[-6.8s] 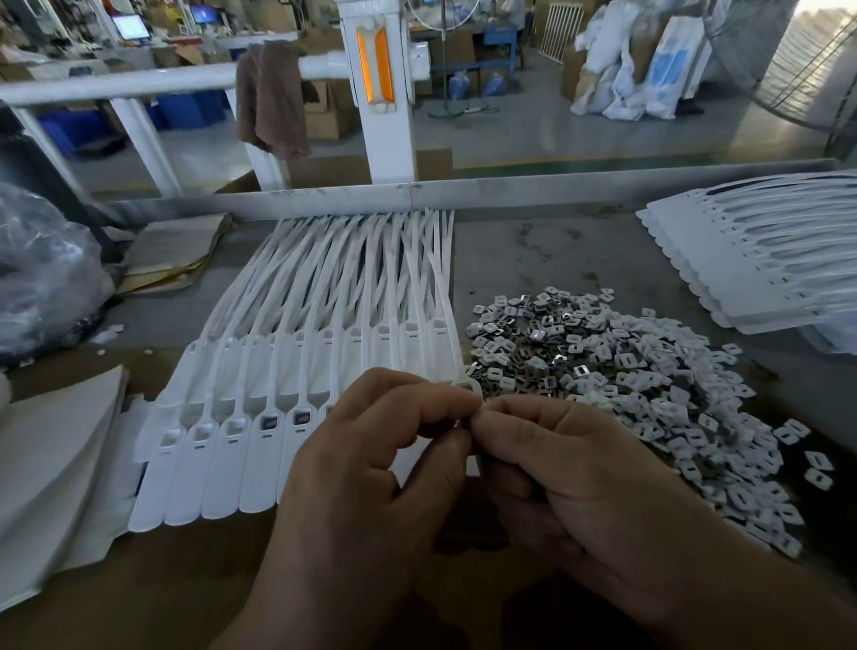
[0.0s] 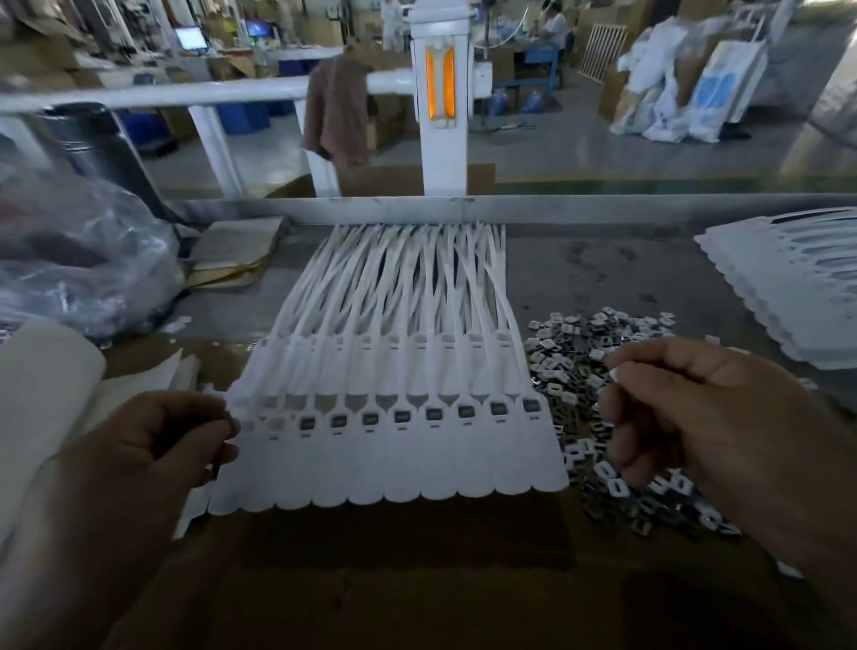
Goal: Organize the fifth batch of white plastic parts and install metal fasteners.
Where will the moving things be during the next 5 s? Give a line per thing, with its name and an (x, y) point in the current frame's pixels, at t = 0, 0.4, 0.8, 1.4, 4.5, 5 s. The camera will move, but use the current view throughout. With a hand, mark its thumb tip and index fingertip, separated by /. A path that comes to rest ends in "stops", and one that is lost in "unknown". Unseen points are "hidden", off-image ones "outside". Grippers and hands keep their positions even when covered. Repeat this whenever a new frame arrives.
small metal fastener: (233, 425) (256, 414) (272, 416) (269, 417) (274, 427) (274, 427)
left hand: (202, 435)/(214, 423) (239, 434)/(253, 399) (268, 419)/(280, 403) (257, 417)/(259, 414) unknown
right hand: (617, 371)/(605, 376) (567, 411)/(545, 426) (546, 426)/(529, 442) (549, 433)/(533, 453) unknown

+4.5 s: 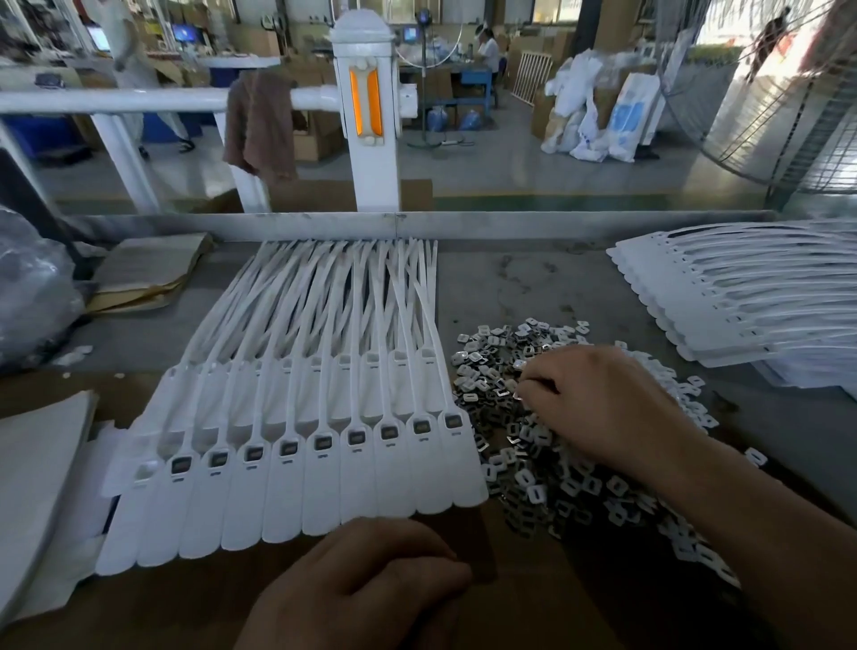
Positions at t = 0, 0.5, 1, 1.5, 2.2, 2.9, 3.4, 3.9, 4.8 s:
small white plastic cap: hidden hidden hidden hidden hidden hidden hidden (239, 578) (71, 492)
small metal fastener: hidden (448, 461) (184, 448) (139, 465) (141, 469) hidden hidden (110, 485) (110, 485)

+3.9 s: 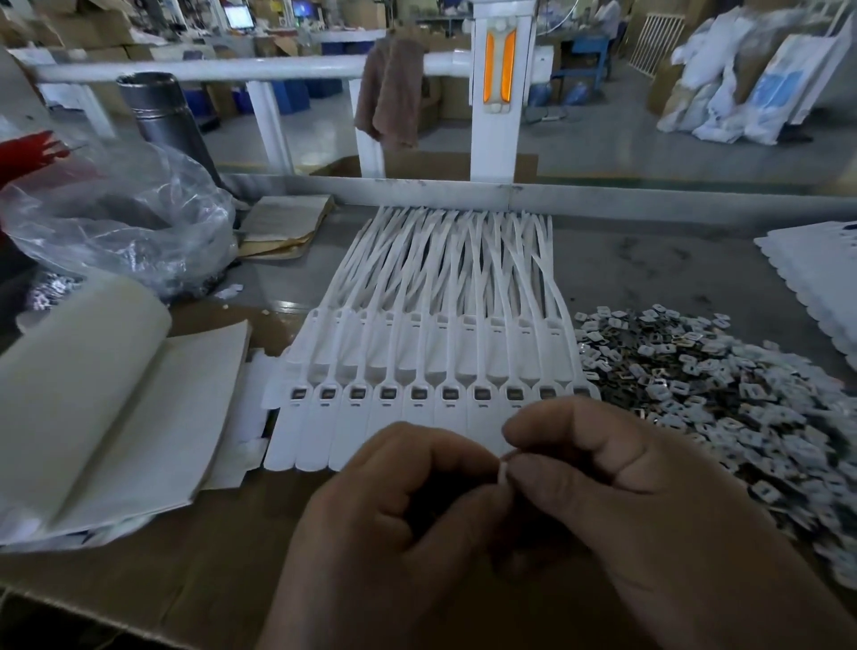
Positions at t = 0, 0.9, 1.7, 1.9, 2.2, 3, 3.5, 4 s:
small white plastic cap: (503, 472) (292, 389) (301, 391) (304, 390) (302, 391) (300, 394) (305, 394) (311, 393)
left hand: (545, 533)/(520, 465) (288, 372)/(293, 390) (295, 379)/(291, 397) (299, 383)/(291, 399) (295, 387)/(290, 389) (291, 382)/(292, 388) (299, 386)/(272, 366) (529, 478)/(492, 514)
right hand: (495, 473)/(492, 421) (622, 375)/(608, 346) (601, 397)/(597, 374) (604, 396)/(600, 380) (605, 391)/(600, 376) (603, 390)/(600, 373) (604, 394)/(588, 365) (599, 377)/(579, 347)

